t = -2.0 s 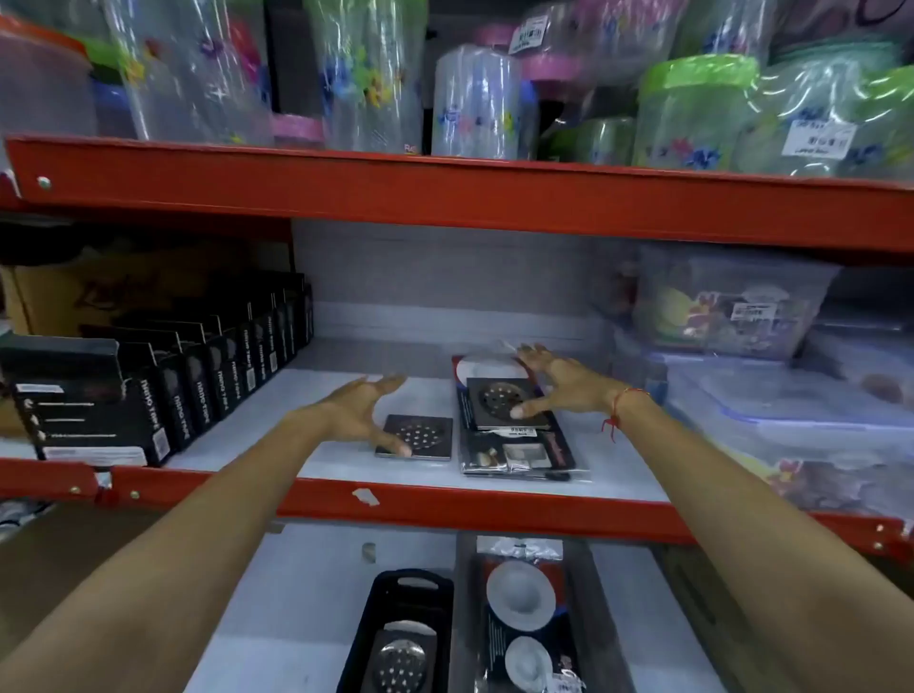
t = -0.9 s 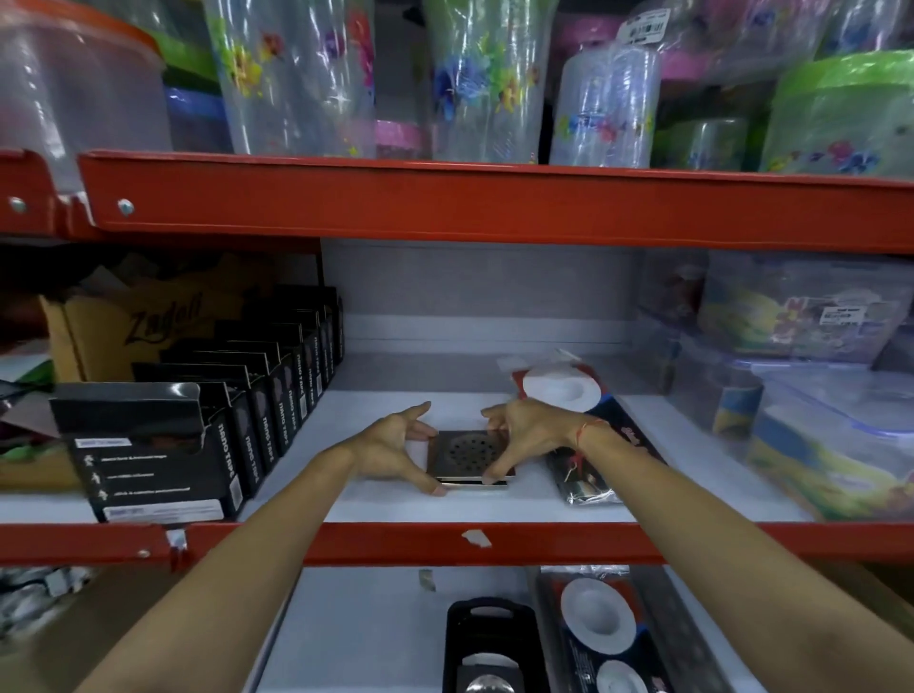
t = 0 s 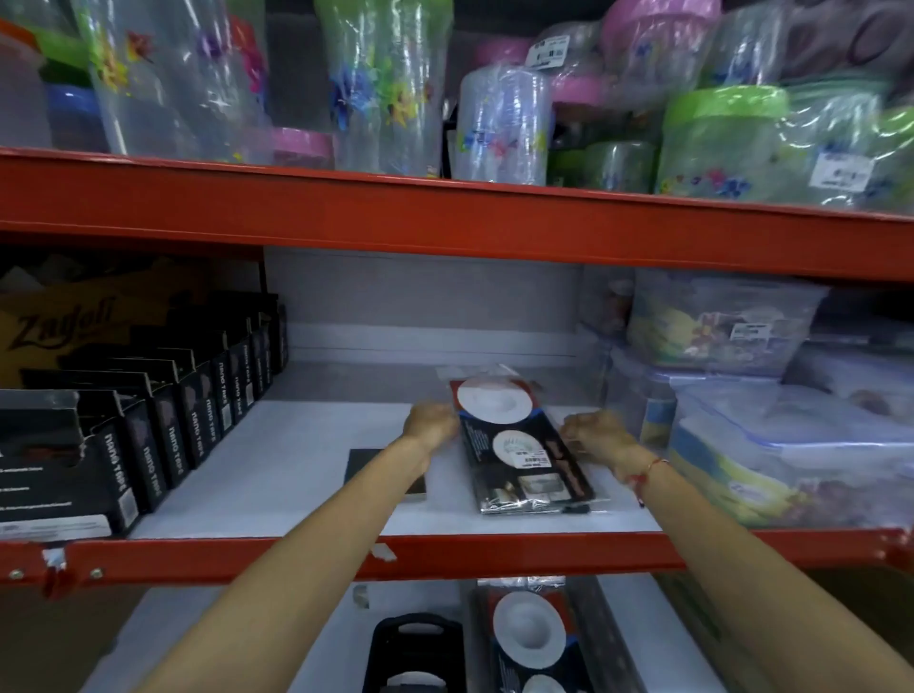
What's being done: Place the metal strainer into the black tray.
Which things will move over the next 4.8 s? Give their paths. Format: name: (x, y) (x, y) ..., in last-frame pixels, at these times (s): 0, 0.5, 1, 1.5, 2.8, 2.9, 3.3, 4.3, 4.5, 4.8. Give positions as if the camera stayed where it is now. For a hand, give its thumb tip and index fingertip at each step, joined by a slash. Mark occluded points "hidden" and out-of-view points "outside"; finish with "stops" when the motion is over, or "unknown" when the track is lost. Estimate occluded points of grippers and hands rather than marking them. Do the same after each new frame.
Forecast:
square metal strainer: (374, 469) (374, 469) (374, 469) (379, 476) (399, 689) outside outside outside stops
square metal strainer: (399, 467) (399, 467) (399, 467) (399, 467) (399, 467) (399, 467) (399, 467) (399, 467) (392, 474) (386, 491)
left hand: (454, 425)/(460, 422) (472, 441)/(462, 426) (396, 427)/(406, 425) (297, 513)/(298, 467) (272, 501)/(292, 476) stops
right hand: (563, 438)/(557, 442) (573, 452)/(572, 438) (555, 418)/(564, 403) (368, 504)/(373, 439) outside/(403, 640) outside/(404, 644) outside/(402, 665) (379, 507)/(381, 447) (382, 509)/(386, 447) (374, 553)/(374, 462)

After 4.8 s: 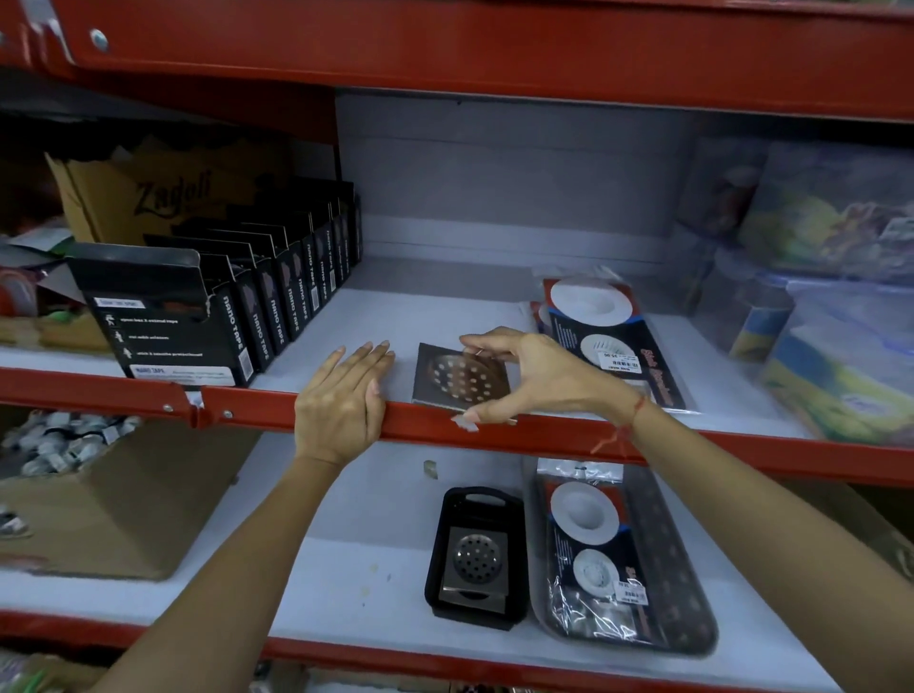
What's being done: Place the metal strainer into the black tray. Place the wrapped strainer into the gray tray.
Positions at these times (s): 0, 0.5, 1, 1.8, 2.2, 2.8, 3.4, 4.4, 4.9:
square metal strainer: (461, 379) (467, 512) (467, 530) (479, 542) stops
plastic-wrapped white strainer pack: (607, 342) (607, 342) (607, 342) (607, 342) (607, 342) (612, 338) (701, 540) (625, 589) (627, 591)
left hand: (369, 372)/(384, 349) (368, 370)/(382, 352) (367, 372)/(385, 349) (376, 371)/(392, 356) (492, 336)/(500, 333) (563, 322)/(552, 319) (618, 499)/(602, 425) (560, 560)/(551, 553) (629, 534)/(633, 533)
right hand: (467, 418)/(462, 342) (475, 572)/(453, 464) (472, 571)/(469, 504) (483, 558)/(478, 528) (591, 379)/(583, 365) (649, 329)/(655, 328) (765, 508)/(759, 474) (687, 594)/(673, 578) (692, 556)/(671, 528)

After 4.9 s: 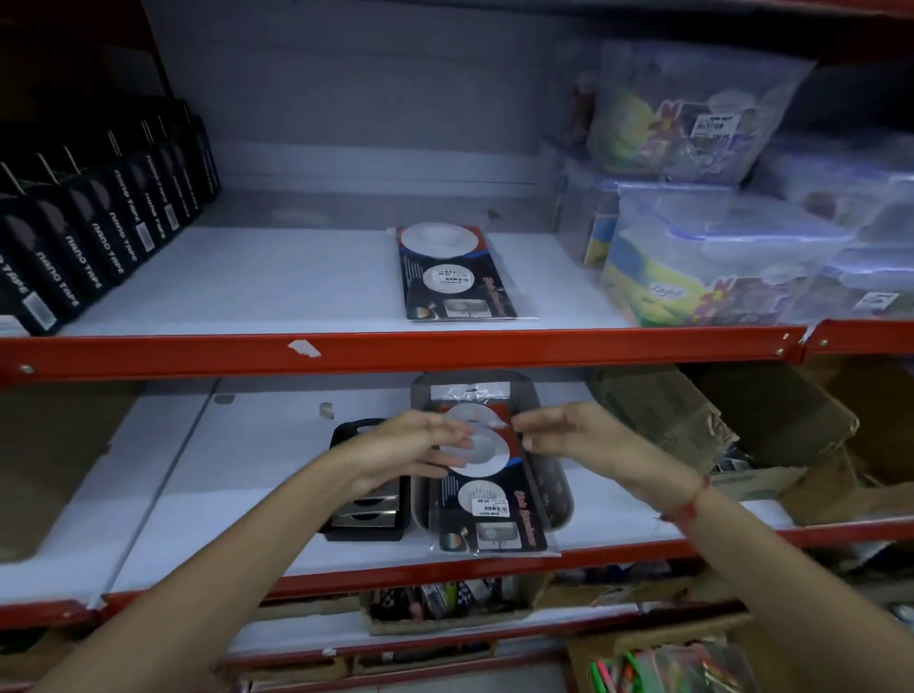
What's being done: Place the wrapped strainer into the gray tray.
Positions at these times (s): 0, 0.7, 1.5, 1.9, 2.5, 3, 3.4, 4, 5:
square metal strainer: (370, 469) (370, 469) (370, 469) (370, 469) (370, 469) (370, 469) (370, 469) (368, 474) (368, 487)
plastic-wrapped white strainer pack: (450, 272) (452, 269) (521, 506) (518, 579) (493, 484) (488, 470) (488, 470) (488, 470) (482, 444)
left hand: (468, 432)/(479, 432) (414, 270)/(393, 273) (452, 498)/(427, 385) (455, 572)/(431, 477) (434, 481)/(438, 471) (342, 510)/(347, 486) (333, 501)/(342, 490) (390, 486)/(390, 463) (464, 504)/(471, 449)
right hand: (522, 443)/(511, 422) (506, 271)/(508, 270) (607, 497)/(594, 429) (598, 575)/(588, 520) (551, 495)/(546, 476) (407, 460)/(401, 445) (399, 484)/(405, 498) (386, 484)/(393, 462) (496, 512)/(491, 493)

